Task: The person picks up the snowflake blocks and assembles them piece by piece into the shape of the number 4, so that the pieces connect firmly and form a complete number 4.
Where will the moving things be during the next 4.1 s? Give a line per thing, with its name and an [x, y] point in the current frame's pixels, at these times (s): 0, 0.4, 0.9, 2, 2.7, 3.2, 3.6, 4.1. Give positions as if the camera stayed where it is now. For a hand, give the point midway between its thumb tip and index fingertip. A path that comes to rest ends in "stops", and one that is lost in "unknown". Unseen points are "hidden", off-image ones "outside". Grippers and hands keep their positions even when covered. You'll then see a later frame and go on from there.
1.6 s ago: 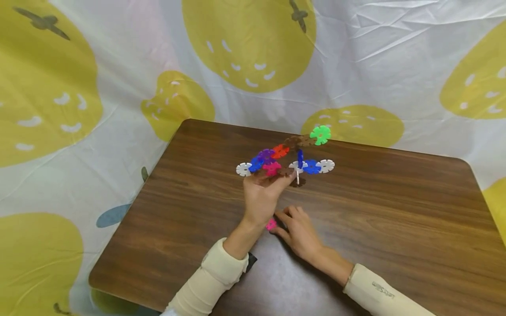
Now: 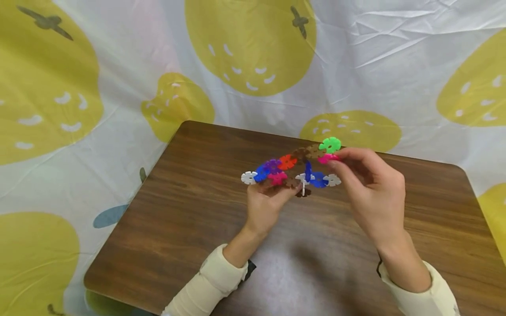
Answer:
multicolored snowflake block assembly: [293, 170] [294, 171] [294, 172] [294, 171] [298, 171] [294, 170] [295, 172] [304, 185]
pink snowflake block: [327, 159] [321, 162] [318, 165] [314, 164] [318, 164] [313, 161] [314, 163] [320, 174]
left hand: [296, 180] [297, 180] [297, 179] [299, 181] [302, 183] [300, 181] [301, 187] [309, 198]
right hand: [330, 162] [326, 163] [322, 168] [327, 163] [338, 142] [335, 146] [336, 148] [337, 161]

